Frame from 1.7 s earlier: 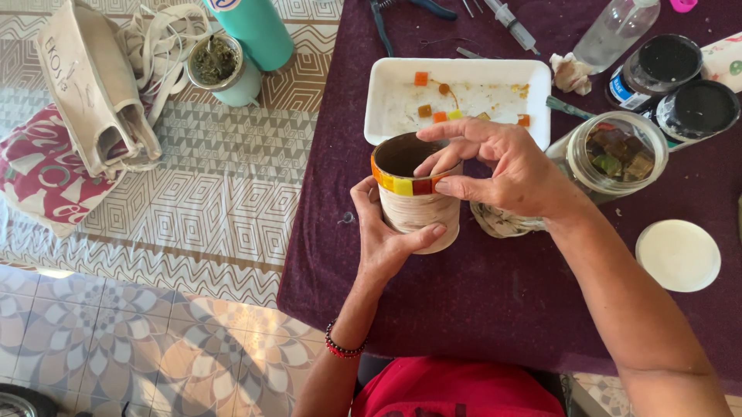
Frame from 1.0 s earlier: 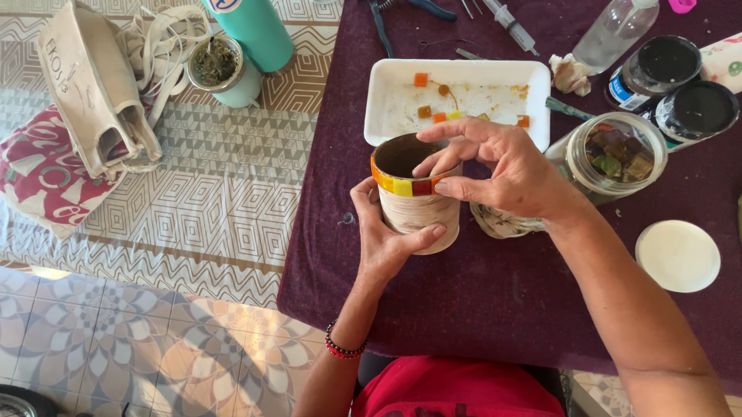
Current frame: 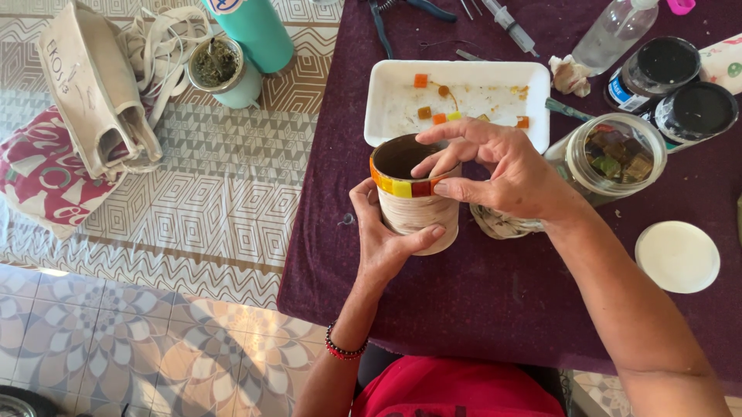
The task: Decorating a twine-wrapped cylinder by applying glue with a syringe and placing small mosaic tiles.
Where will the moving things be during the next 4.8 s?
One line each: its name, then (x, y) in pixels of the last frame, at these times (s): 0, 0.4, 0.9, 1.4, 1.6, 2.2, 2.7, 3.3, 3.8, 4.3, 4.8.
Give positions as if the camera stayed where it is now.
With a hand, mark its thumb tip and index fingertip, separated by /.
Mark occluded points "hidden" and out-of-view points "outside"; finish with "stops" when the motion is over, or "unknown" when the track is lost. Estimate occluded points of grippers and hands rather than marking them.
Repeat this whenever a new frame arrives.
twine-wrapped cylinder with mosaic rim: (416, 198) (422, 199) (420, 200) (419, 198) (420, 198) (417, 197) (411, 193) (412, 188) (412, 184) (398, 177) (386, 175)
clear plastic glue syringe: hidden (499, 124) (499, 124) (499, 124) (499, 124) (499, 124) (499, 124) (499, 124) (486, 122) (478, 120) (476, 95)
left hand: (445, 234)/(382, 179) (437, 235)/(388, 181) (436, 233)/(387, 179) (434, 233)/(385, 179) (435, 235)/(385, 179) (412, 225)/(394, 187) (396, 220)/(387, 166) (426, 222)/(399, 171) (436, 226)/(377, 163) (422, 215)/(365, 168) (409, 212)/(360, 170)
right hand: (435, 193)/(419, 136) (439, 211)/(419, 137) (417, 197)/(415, 167) (416, 193)/(417, 176) (418, 194)/(418, 176) (438, 214)/(424, 132) (449, 279)/(411, 134) (433, 230)/(407, 135) (429, 193)/(420, 123) (487, 128)/(471, 123) (497, 121)/(478, 90)

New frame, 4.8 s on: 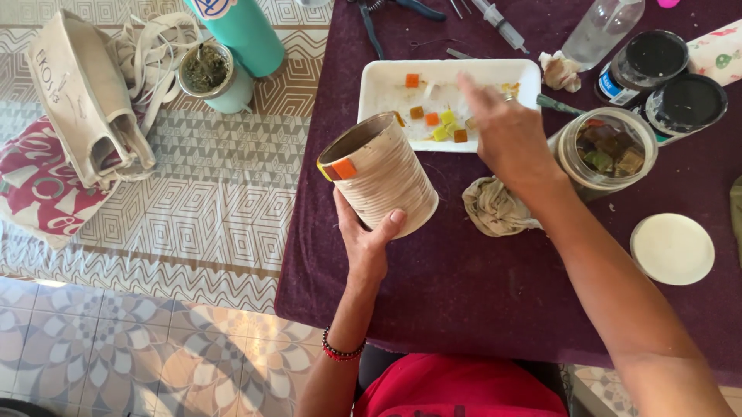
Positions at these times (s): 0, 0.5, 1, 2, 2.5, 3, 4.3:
twine-wrapped cylinder with mosaic rim: (379, 176) (416, 190) (420, 193) stops
clear plastic glue syringe: (466, 94) (584, 69) (542, 159) (518, 162) (524, 162) (528, 159) (532, 157)
left hand: (402, 213)/(353, 172) (436, 226)/(398, 178) (440, 228)/(399, 174) (442, 229)/(401, 175) (442, 230)/(401, 174) (443, 231)/(401, 174) (443, 230)/(404, 180)
right hand: (488, 119)/(468, 88) (550, 95)/(551, 84) (680, 162)/(549, 180) (593, 140)/(516, 162) (592, 137)/(519, 161) (604, 137)/(525, 157) (599, 127)/(531, 154)

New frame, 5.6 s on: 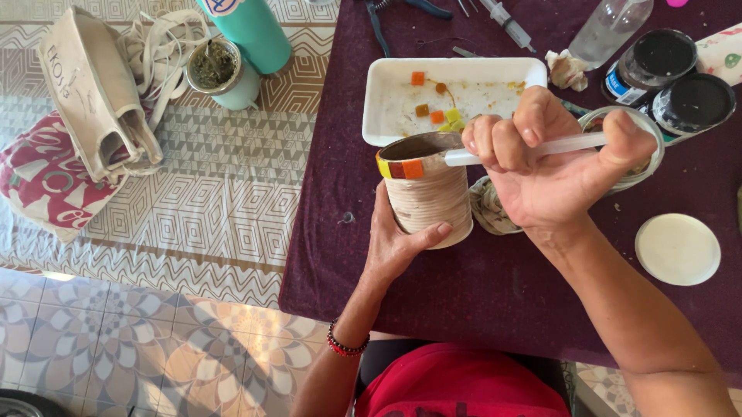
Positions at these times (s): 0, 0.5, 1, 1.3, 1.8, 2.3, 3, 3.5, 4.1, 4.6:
twine-wrapped cylinder with mosaic rim: (425, 190) (425, 190) (426, 190) (426, 189) (429, 192) (364, 175) (397, 174) (415, 176) (435, 161) (429, 172)
clear plastic glue syringe: (537, 148) (536, 149) (541, 144) (542, 143) (552, 140) (470, 104) (461, 89) (475, 85) (489, 84) (489, 84)
left hand: (445, 226)/(408, 179) (443, 225)/(408, 180) (444, 225)/(410, 182) (443, 226)/(409, 182) (446, 230)/(413, 183) (393, 207)/(333, 175) (424, 210)/(370, 175) (438, 218)/(386, 175) (463, 200)/(406, 162) (454, 209)/(403, 176)
right hand: (616, 115)/(540, 144) (607, 110)/(539, 145) (621, 106)/(546, 139) (622, 106)/(548, 138) (687, 126)/(565, 133) (477, 118)/(439, 102) (464, 95)/(459, 78) (516, 103)/(485, 91) (618, 138)/(587, 135) (616, 148)/(592, 154)

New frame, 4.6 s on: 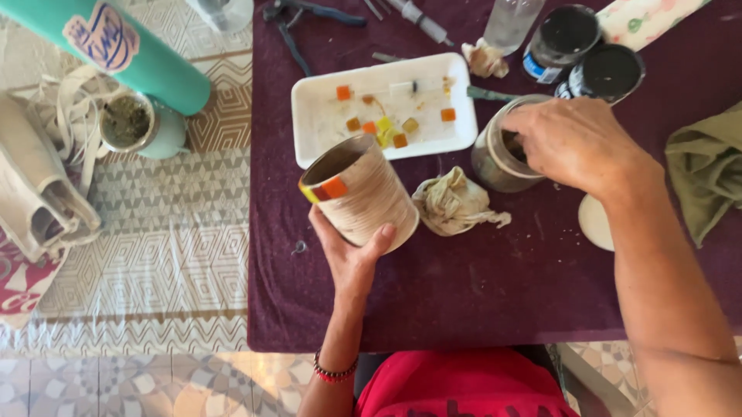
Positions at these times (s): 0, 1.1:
right hand: (537, 137)/(517, 146) (512, 155)/(506, 141)

